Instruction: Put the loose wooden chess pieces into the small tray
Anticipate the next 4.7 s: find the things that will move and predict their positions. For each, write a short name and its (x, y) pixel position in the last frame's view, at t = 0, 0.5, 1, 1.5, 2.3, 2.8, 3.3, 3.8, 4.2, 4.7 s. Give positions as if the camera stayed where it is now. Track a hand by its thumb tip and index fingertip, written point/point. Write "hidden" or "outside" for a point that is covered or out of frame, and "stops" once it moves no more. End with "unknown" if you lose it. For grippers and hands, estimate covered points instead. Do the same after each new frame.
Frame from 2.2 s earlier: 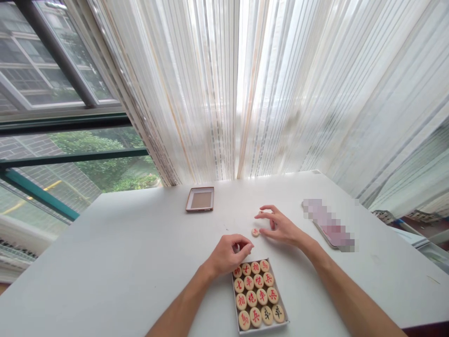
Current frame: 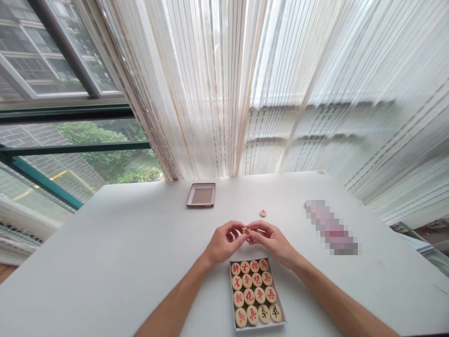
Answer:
round wooden chess piece with red character: (246, 231) (247, 233) (247, 230) (248, 230) (247, 230) (248, 233) (248, 231) (247, 230) (249, 233) (255, 229)
right hand: (251, 232)/(246, 229) (248, 237)/(246, 231) (250, 235)/(248, 229) (251, 231)/(249, 228) (250, 235)/(248, 229) (250, 232)/(251, 233) (250, 237)/(247, 231) (250, 235)/(247, 229) (250, 233)/(250, 233) (256, 227)/(253, 223)

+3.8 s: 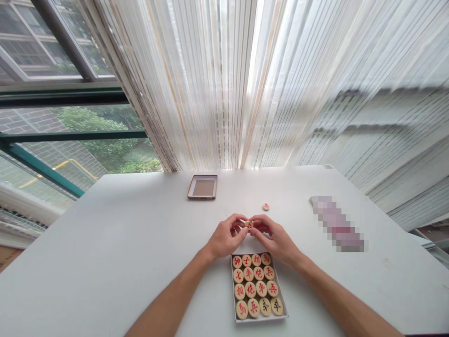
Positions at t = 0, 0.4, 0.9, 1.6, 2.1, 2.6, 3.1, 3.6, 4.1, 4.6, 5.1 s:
round wooden chess piece with red character: (249, 225) (251, 227) (258, 223) (258, 227) (278, 257) (285, 298) (266, 306) stops
round wooden chess piece with red character: (266, 207) (266, 207) (266, 207) (266, 207) (266, 207) (266, 207) (266, 207) (266, 207) (266, 207) (256, 218) (250, 227)
left hand: (250, 229)/(249, 222) (253, 233)/(251, 226) (250, 231)/(251, 229) (252, 252)/(256, 253) (252, 252)/(255, 253) (253, 254)/(255, 253) (254, 256)/(255, 254) (254, 255)/(256, 253) (252, 241)/(253, 243) (247, 224)/(247, 220) (250, 227)/(247, 225)
right hand: (252, 230)/(249, 223) (252, 228)/(252, 227) (259, 221)/(256, 217) (259, 220)/(256, 218) (280, 254)/(276, 249) (284, 290)/(284, 290) (267, 301)/(269, 309) (266, 302)/(272, 317) (270, 213)/(271, 203) (261, 220)/(258, 212) (248, 233)/(249, 227)

